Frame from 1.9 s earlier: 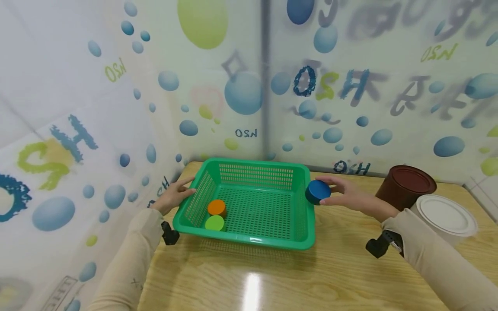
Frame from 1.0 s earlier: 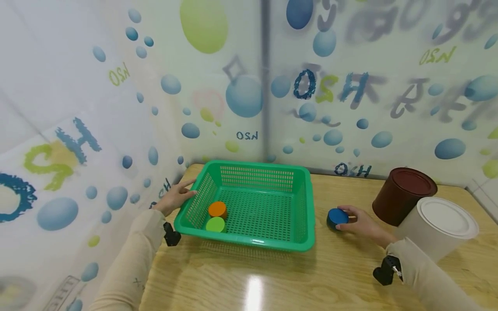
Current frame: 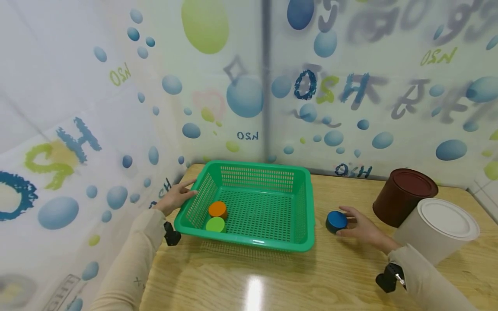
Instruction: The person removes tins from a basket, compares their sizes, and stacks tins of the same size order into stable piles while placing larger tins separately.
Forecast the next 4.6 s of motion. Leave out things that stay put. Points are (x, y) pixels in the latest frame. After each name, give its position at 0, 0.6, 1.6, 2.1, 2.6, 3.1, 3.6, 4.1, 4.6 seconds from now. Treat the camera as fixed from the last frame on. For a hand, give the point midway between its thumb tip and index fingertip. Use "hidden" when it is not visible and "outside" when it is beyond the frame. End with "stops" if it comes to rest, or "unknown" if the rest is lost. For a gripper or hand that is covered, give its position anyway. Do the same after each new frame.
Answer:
small orange round tin: (218, 211) (218, 211) (218, 211) (218, 211) (218, 211) (218, 209) (220, 209) (230, 210) (232, 210)
right hand: (333, 218) (326, 196) (236, 181) (217, 194) (216, 201) (213, 207) (213, 209) (225, 207) (227, 207)

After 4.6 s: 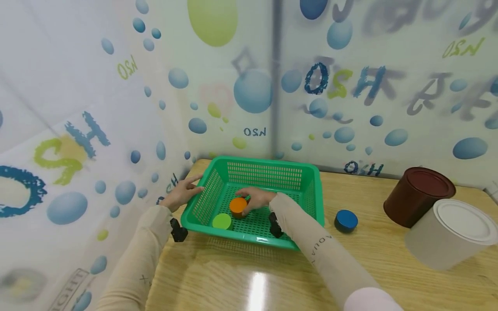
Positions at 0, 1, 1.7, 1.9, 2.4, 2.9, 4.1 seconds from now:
small orange round tin: (239, 207) (246, 189) (291, 196) (309, 197) (344, 202) (352, 214) (349, 212)
right hand: (234, 204) (241, 189) (287, 193) (306, 194) (339, 198) (346, 208) (354, 203)

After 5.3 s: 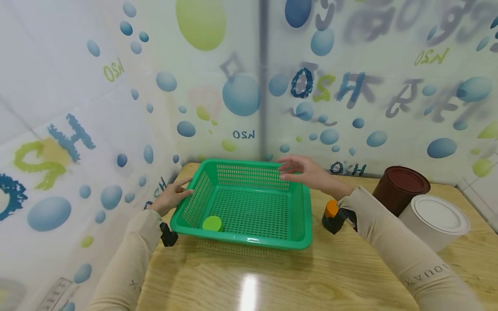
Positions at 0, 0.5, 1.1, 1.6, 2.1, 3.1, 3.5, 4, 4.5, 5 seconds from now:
small lime green round tin: (212, 225) (212, 225) (212, 225) (212, 225) (212, 225) (212, 224) (215, 222) (224, 215) stops
right hand: (274, 170) (242, 187) (218, 190) (212, 207) (211, 220) (209, 223) (210, 220) (220, 213) (221, 207) (220, 213)

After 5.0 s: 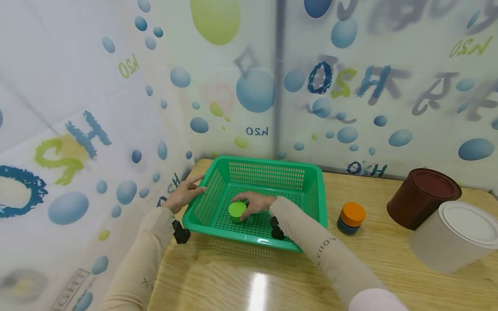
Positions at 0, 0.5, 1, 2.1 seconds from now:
small lime green round tin: (238, 212) (240, 204) (254, 194) (344, 195)
right hand: (231, 211) (234, 203) (247, 194) (336, 190)

